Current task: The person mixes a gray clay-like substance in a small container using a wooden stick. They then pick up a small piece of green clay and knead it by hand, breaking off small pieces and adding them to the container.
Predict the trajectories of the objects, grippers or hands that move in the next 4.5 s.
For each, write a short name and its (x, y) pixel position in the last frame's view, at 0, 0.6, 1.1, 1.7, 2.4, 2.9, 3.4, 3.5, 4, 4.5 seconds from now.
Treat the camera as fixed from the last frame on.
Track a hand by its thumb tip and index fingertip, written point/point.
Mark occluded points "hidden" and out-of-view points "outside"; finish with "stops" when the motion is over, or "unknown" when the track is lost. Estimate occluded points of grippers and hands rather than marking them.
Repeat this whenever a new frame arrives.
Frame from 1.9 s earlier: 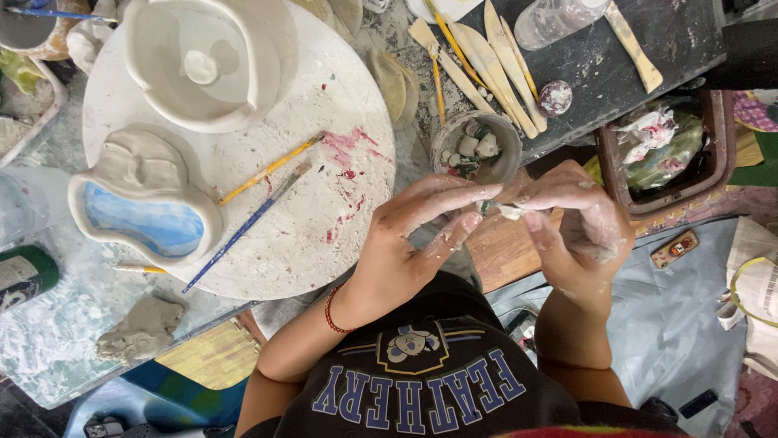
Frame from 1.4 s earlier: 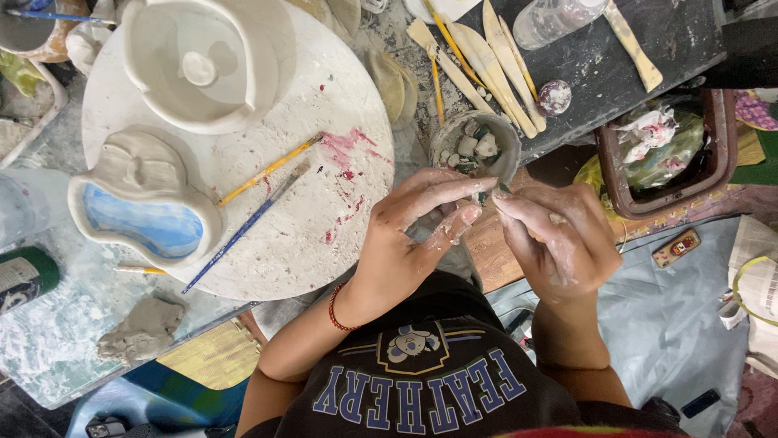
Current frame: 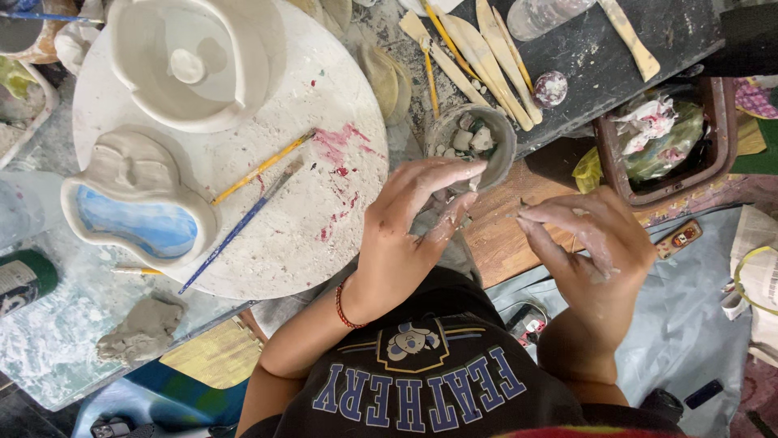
small green and white clay piece: (475, 183) (485, 189) (495, 203) (496, 208) (501, 224) (502, 232) (502, 240) (502, 240) (503, 241) (518, 224)
left hand: (473, 202)/(474, 163) (473, 204)/(468, 163) (484, 221)/(488, 181) (489, 227)/(492, 184) (488, 237)/(499, 193) (488, 244)/(501, 201) (489, 249)/(501, 214) (490, 251)/(502, 217) stops
right hand: (521, 218)/(530, 207) (524, 219)/(533, 204) (506, 207)/(520, 195) (505, 208)/(521, 198) (511, 223)/(524, 214) (517, 228)/(526, 218) (513, 246)/(518, 229) (512, 249)/(519, 231) (514, 247)/(519, 229) (521, 242)/(529, 227)

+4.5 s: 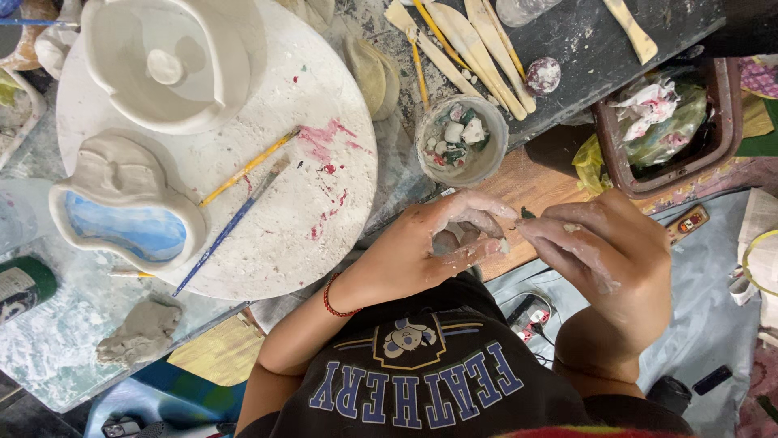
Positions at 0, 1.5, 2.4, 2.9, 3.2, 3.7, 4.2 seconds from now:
left hand: (492, 250)/(509, 213) (481, 206)/(487, 158) (497, 234)/(501, 207) (498, 234)/(510, 207) (495, 240)/(512, 210) (497, 243)/(513, 212) (494, 248)/(510, 215)
right hand: (526, 235)/(534, 219) (529, 220)/(548, 208) (527, 216)/(544, 212) (543, 213)/(556, 205) (532, 220)/(547, 210) (522, 231)/(535, 223) (521, 240)/(531, 219)

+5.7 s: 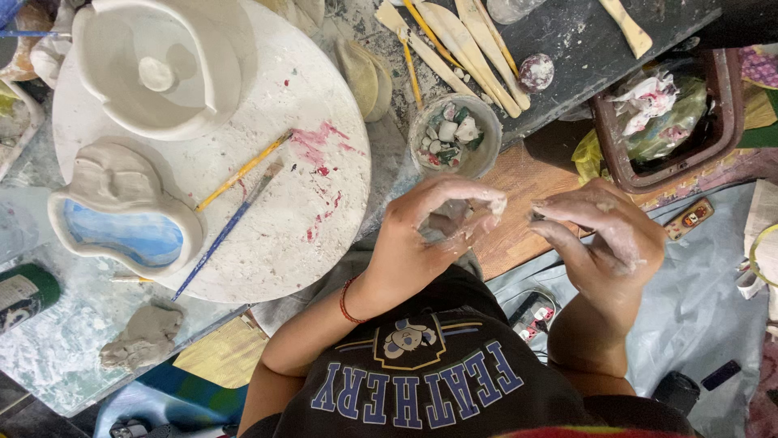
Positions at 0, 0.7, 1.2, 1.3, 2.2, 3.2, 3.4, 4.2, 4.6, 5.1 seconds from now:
small green and white clay piece: (536, 215) (516, 225) (518, 221) (520, 220) hidden hidden hidden hidden hidden hidden
left hand: (487, 227)/(493, 194) (499, 241)/(505, 213) (497, 239)/(500, 218) (497, 239)/(501, 218) (410, 192)/(432, 141) (407, 192)/(422, 142) (411, 189)/(423, 141) (468, 236)/(480, 210) (477, 236)/(477, 206) (476, 240)/(453, 214)
right hand: (528, 221)/(548, 208) (507, 225)/(529, 220) (524, 221)/(535, 220) (528, 218)/(539, 218) (485, 160)/(493, 150) (455, 162)/(461, 144) (452, 176)/(456, 149) (486, 233)/(500, 209) (482, 238)/(501, 221) (482, 227)/(497, 220)

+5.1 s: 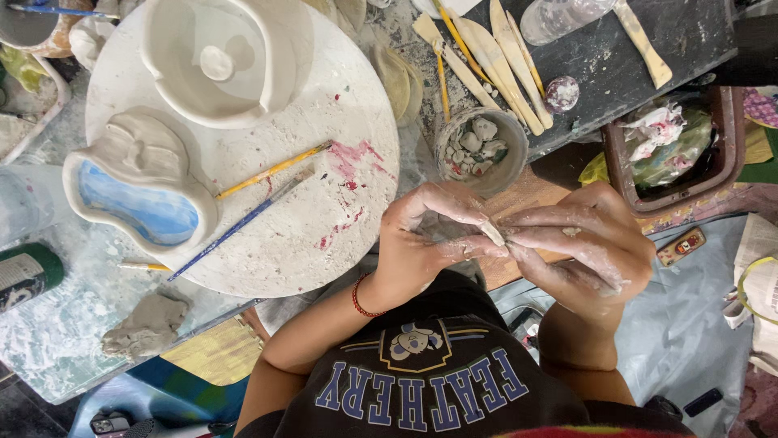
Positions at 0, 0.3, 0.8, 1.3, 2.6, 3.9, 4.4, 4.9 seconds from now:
flat green and gray clay chip: (492, 231) (491, 229) (493, 224) (499, 228) (504, 236) (503, 223) stops
left hand: (488, 246)/(467, 219) (489, 245)/(467, 217) (485, 240)/(485, 211) (485, 237)/(494, 217) (491, 237)/(505, 228) (489, 227)/(500, 212) stops
right hand: (500, 234)/(517, 228) (501, 232)/(518, 229) (505, 226)/(525, 218) (521, 245)/(528, 232) (510, 244)/(526, 219) (512, 234)/(526, 227) (508, 230)/(521, 225) (517, 215)/(540, 220)

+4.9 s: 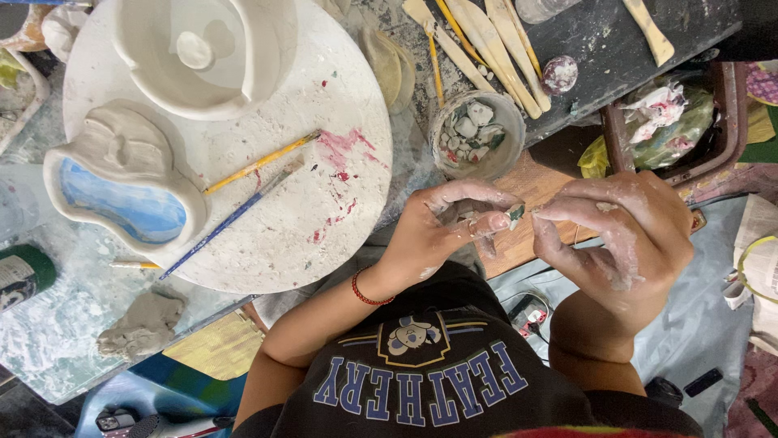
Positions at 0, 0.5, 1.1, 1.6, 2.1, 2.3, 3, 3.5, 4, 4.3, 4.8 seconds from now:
left hand: (499, 221)/(506, 203) (504, 225)/(513, 202) (506, 221)/(517, 205) (508, 224)/(519, 207) (506, 228)/(519, 215) (506, 229)/(518, 213) (503, 227)/(515, 210) (500, 227)/(509, 209) (500, 230)/(510, 216) stops
right hand: (528, 203)/(553, 208) (529, 219)/(547, 216) (538, 218)/(568, 212) (544, 213)/(567, 210) (533, 232)/(551, 218) (533, 237)/(550, 222) (531, 226)/(549, 214) (521, 236)/(540, 223) stops

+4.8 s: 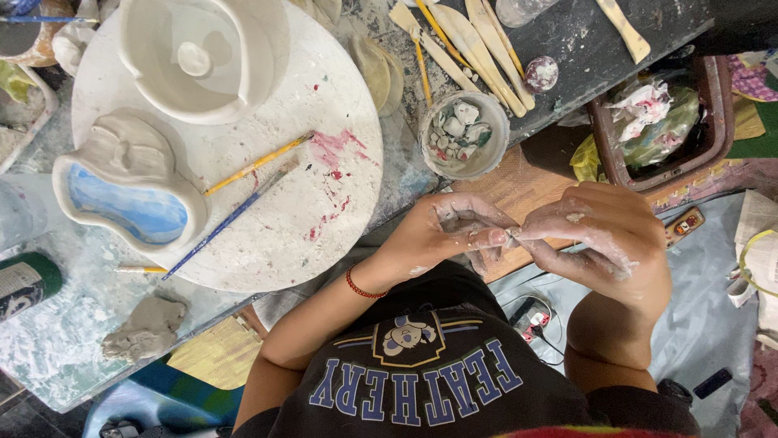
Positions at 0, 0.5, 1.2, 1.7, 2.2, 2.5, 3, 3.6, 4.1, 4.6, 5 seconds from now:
flat green and gray clay chip: (513, 234) (514, 234) (520, 217) hidden hidden hidden hidden hidden hidden hidden hidden
small dark green clay chunk: hidden hidden hidden hidden (464, 190) (475, 195) (481, 203) (479, 212) (484, 213) (489, 218) (490, 219)
left hand: (498, 238)/(508, 225) (497, 238)/(509, 228) (504, 235)/(517, 202) (443, 198)/(434, 156) (463, 205)/(450, 167) (461, 201)/(469, 192) (466, 206)/(470, 206) (469, 209)/(464, 210) (474, 211)/(475, 203) (474, 217)/(481, 205) (475, 220)/(483, 212)
right hand: (511, 238)/(529, 228) (512, 235)/(528, 228) (515, 229)/(527, 203) (471, 137)/(490, 130) (476, 186)/(481, 172) (511, 183)/(512, 170) (489, 216)/(493, 204) (485, 217)/(487, 216) (490, 210)/(504, 217) (507, 220)/(516, 225) (494, 228)/(510, 219)

